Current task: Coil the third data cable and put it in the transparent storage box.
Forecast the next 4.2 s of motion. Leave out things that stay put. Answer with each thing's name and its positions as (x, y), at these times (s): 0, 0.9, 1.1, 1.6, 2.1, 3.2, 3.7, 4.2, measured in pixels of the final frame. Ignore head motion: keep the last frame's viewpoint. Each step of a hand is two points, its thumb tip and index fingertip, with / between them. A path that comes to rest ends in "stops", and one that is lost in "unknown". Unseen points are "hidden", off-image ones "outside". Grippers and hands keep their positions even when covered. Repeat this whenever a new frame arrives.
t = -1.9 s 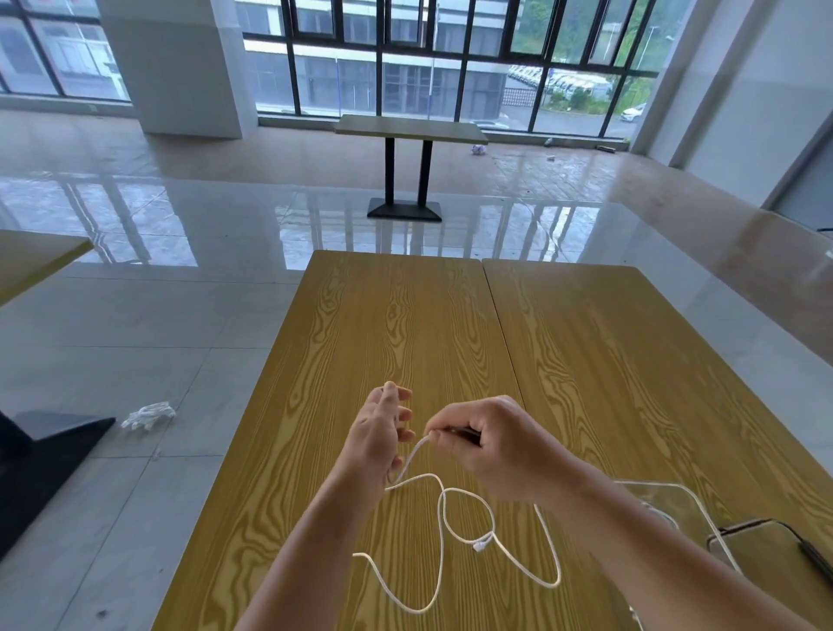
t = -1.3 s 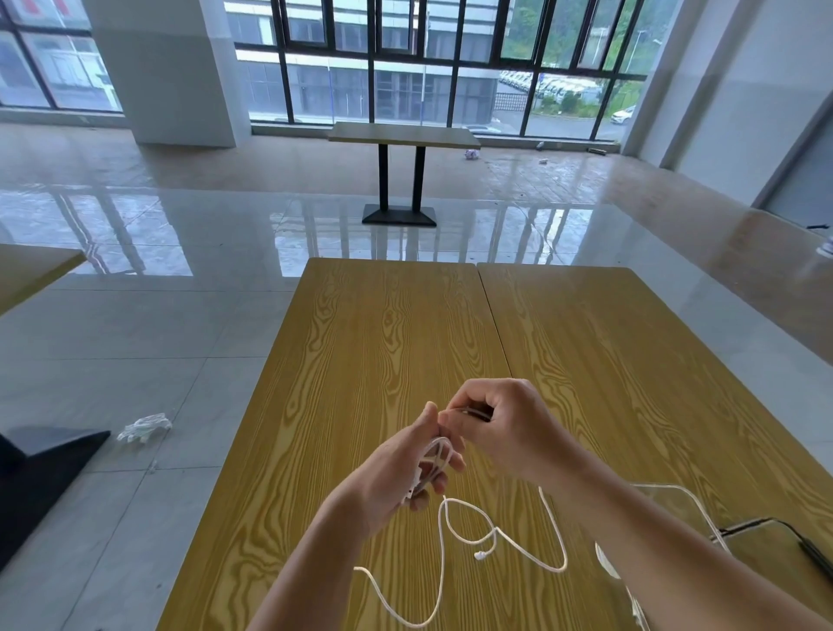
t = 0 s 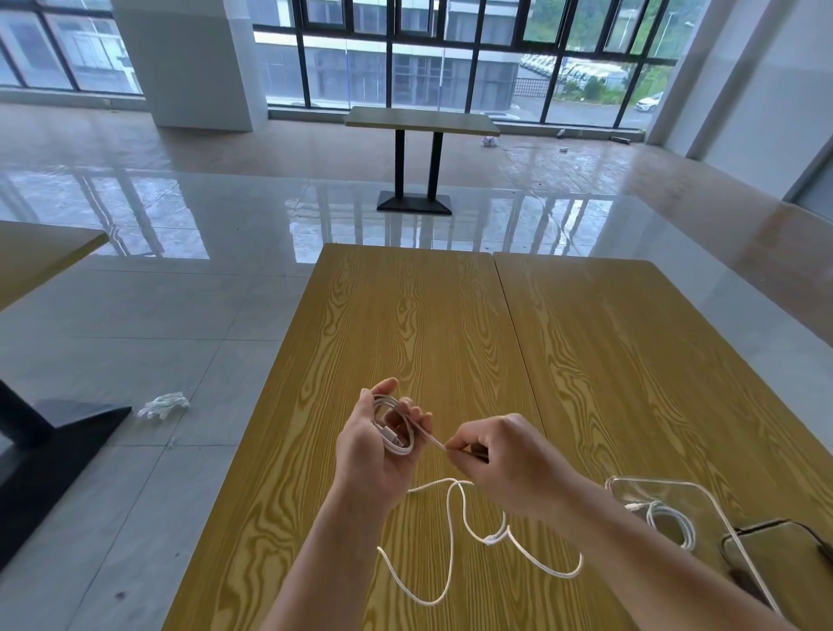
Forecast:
white data cable: (406, 445) (398, 460) (405, 460) (426, 491) (392, 444) (345, 431) (407, 448) (428, 467)
left hand: (370, 393)/(401, 385) (374, 379)/(410, 397) (408, 386)/(447, 426) (447, 436)/(464, 468) (369, 396)/(409, 398) (311, 391)/(338, 384) (399, 379)/(438, 412) (448, 414)/(461, 442)
right hand: (449, 447)/(449, 459) (424, 436)/(417, 450) (430, 421)/(430, 437) (435, 428)/(449, 435) (479, 405)/(469, 411) (445, 453)/(435, 468) (424, 401)/(417, 417) (433, 388)/(435, 400)

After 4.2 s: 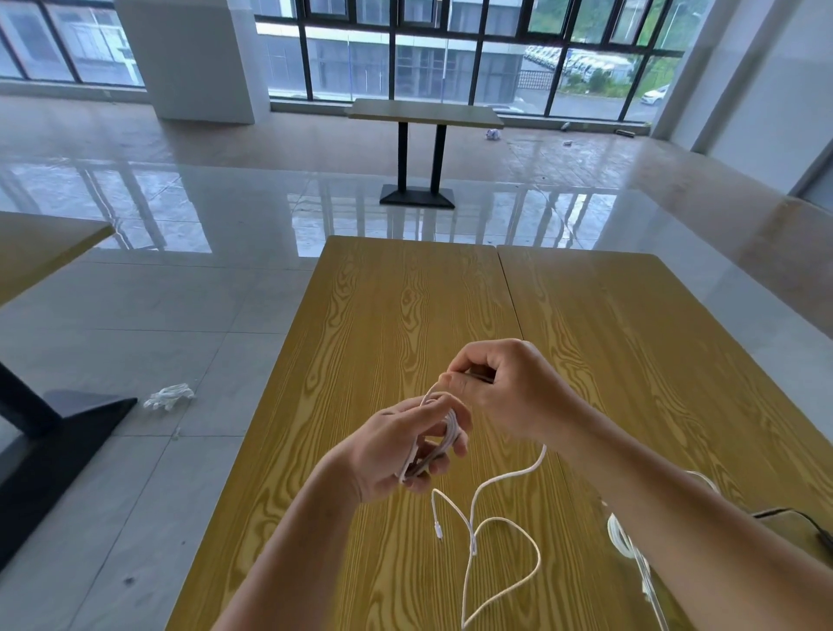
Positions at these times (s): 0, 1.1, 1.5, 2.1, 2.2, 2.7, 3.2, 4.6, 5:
white data cable: (436, 449) (387, 405) (339, 394) (403, 424) (410, 422) (424, 443) (399, 405) (347, 420) (392, 422)
left hand: (455, 398)/(468, 425) (355, 353)/(385, 346) (303, 357)/(327, 352) (399, 355)/(434, 380) (412, 357)/(441, 401) (446, 389)/(466, 414) (377, 358)/(414, 356) (325, 373)/(353, 373) (390, 369)/(423, 392)
right hand: (440, 373)/(443, 384) (459, 407)/(457, 423) (458, 429)/(447, 440) (443, 374)/(434, 389) (441, 371)/(432, 386) (444, 369)/(446, 381) (470, 367)/(464, 382) (426, 422)/(424, 440) (431, 391)/(429, 404)

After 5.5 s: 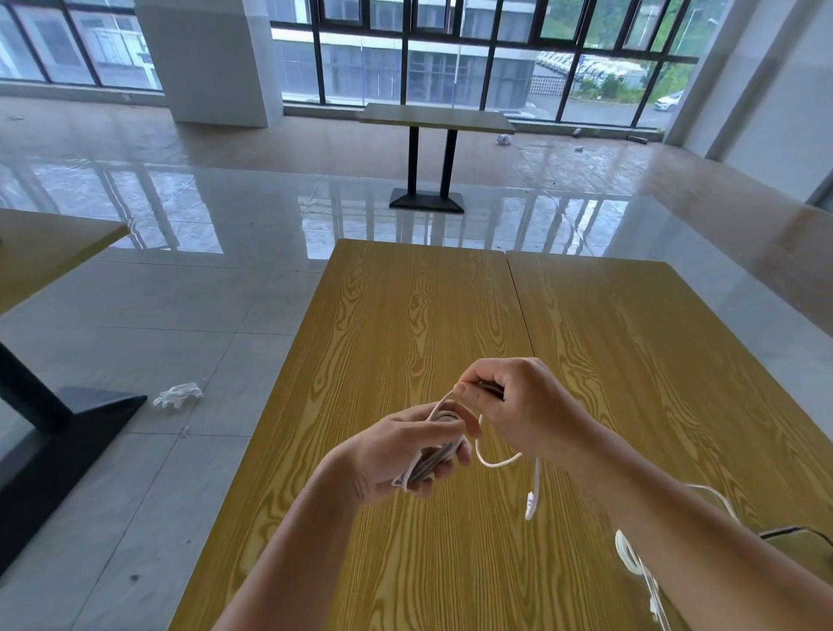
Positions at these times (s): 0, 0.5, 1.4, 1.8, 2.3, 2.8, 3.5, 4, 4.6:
white data cable: (429, 458) (375, 408) (362, 382) (393, 372) (377, 378) (412, 410) (432, 459) (438, 477) (382, 410)
left hand: (467, 423)/(480, 433) (365, 361)/(395, 369) (335, 343)/(358, 335) (362, 328)/(388, 321) (346, 340)/(373, 334) (409, 355)/(441, 368) (468, 406)/(481, 458) (476, 458)/(485, 468) (385, 362)/(405, 372)
right hand: (458, 383)/(457, 400) (483, 403)/(481, 422) (469, 434)/(453, 443) (476, 446)/(470, 462) (458, 444)/(474, 473) (449, 427)/(454, 448) (463, 423)/(469, 438) (464, 418)/(468, 428) (489, 413)/(489, 433)

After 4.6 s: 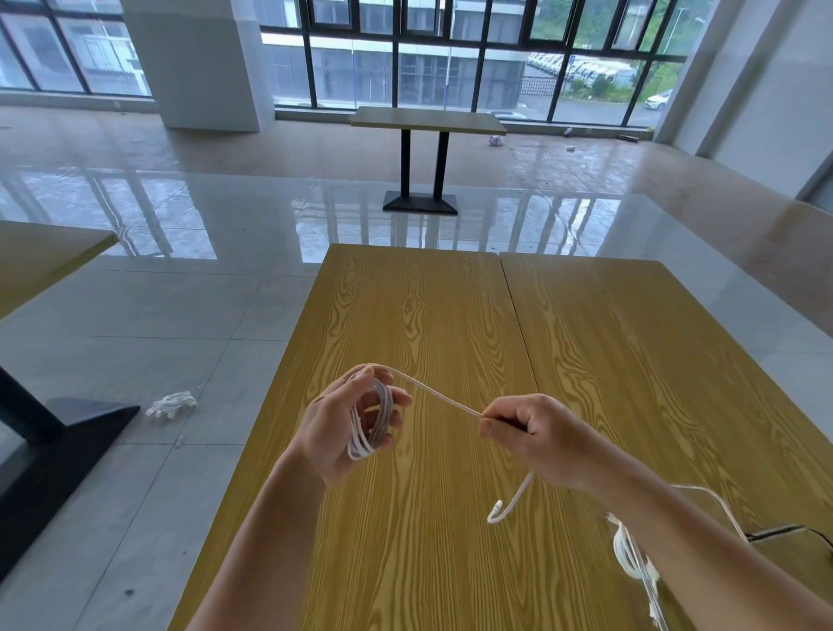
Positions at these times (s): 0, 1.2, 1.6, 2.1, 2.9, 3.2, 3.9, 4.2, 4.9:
white data cable: (372, 422) (374, 416) (361, 410) (404, 403) (395, 392) (393, 394) (382, 419) (411, 444) (425, 471)
left hand: (375, 372)/(395, 383) (362, 366)/(380, 372) (346, 359)/(363, 366) (397, 344)/(414, 358) (371, 347)/(399, 344) (373, 349)/(395, 345) (378, 371)/(402, 378) (427, 390)/(447, 414) (464, 436)/(466, 451)
right hand: (481, 422)/(482, 442) (498, 455)/(471, 428) (522, 452)/(500, 430) (518, 489)/(474, 412) (465, 398)/(447, 400) (454, 422)/(443, 439) (431, 421)/(438, 447) (442, 395)/(436, 410) (461, 412)/(459, 423)

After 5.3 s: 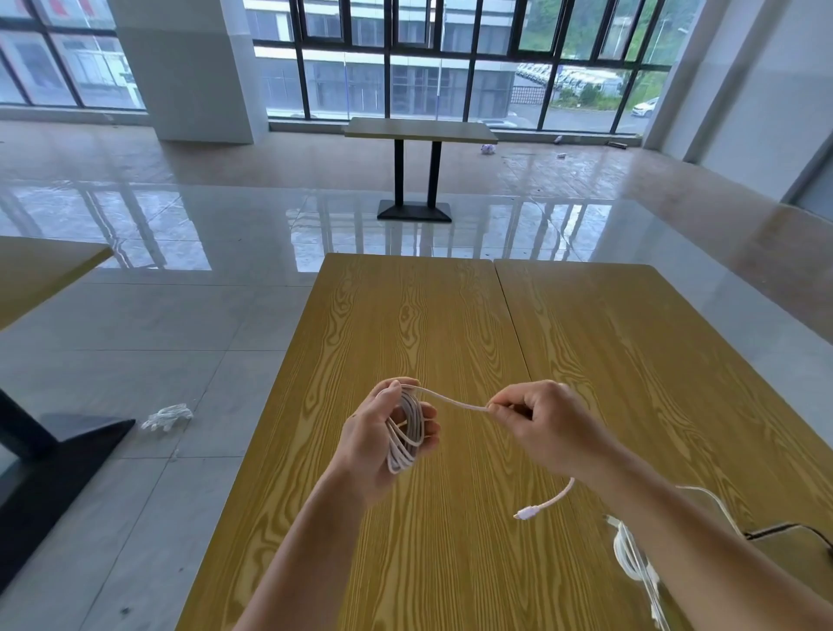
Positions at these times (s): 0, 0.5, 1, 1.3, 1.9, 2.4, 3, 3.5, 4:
white data cable: (406, 432) (405, 429) (382, 436) (413, 445) (451, 464) (452, 481) (447, 449) (448, 441) (451, 438)
left hand: (401, 389)/(424, 389) (387, 385)/(404, 384) (366, 389)/(381, 391) (406, 389)/(430, 400) (448, 401)/(481, 430) (486, 451)/(493, 455) (445, 407)/(467, 389) (441, 392)/(466, 380) (447, 397)/(466, 387)
right hand: (492, 405)/(484, 416) (467, 435)/(463, 451) (455, 469)/(456, 488) (454, 440)/(456, 460) (468, 409)/(461, 420) (479, 419)/(473, 421) (494, 429)/(491, 439) (479, 419)/(474, 420) (470, 428)/(455, 425)

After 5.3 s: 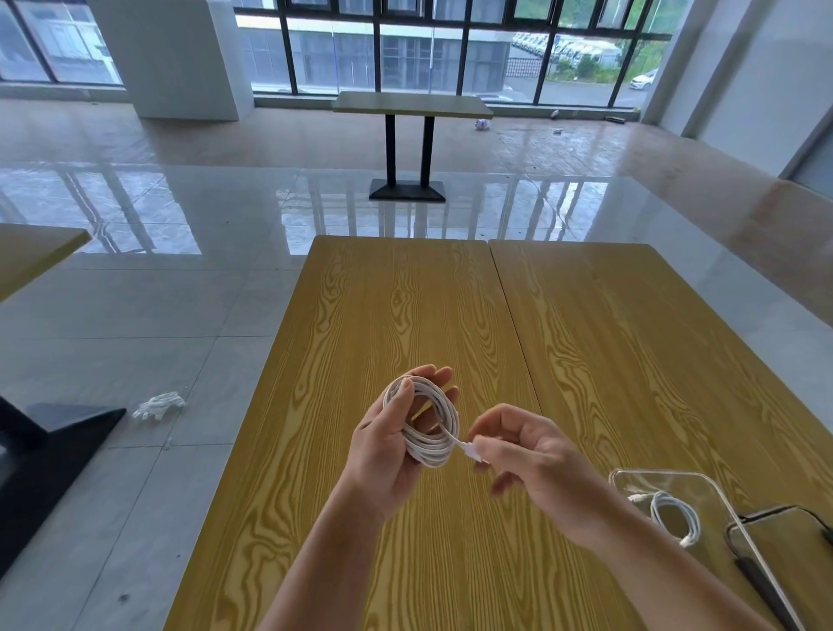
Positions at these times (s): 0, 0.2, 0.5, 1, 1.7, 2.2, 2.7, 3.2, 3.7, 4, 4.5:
white data cable: (424, 424) (436, 427) (440, 427) (459, 418) (465, 427) (461, 432) (466, 431) (459, 434) (463, 448) (467, 463) (524, 480)
left hand: (413, 384)/(437, 372) (428, 386)/(457, 377) (431, 383)/(458, 381) (431, 402)/(449, 406) (419, 406)/(419, 399) (425, 393)/(418, 397) (435, 392)/(420, 395) (451, 425)/(432, 419) (445, 419)/(447, 405) (454, 433)/(469, 427) (507, 455)/(516, 448)
right hand: (468, 446)/(466, 449) (447, 426)/(465, 430) (444, 441)/(467, 426) (468, 430)/(488, 417) (479, 438)/(495, 421) (475, 442)/(489, 425) (479, 442)/(493, 424) (469, 441)/(482, 424) (480, 450)/(480, 426) (485, 459)/(481, 438) (554, 482)/(546, 469)

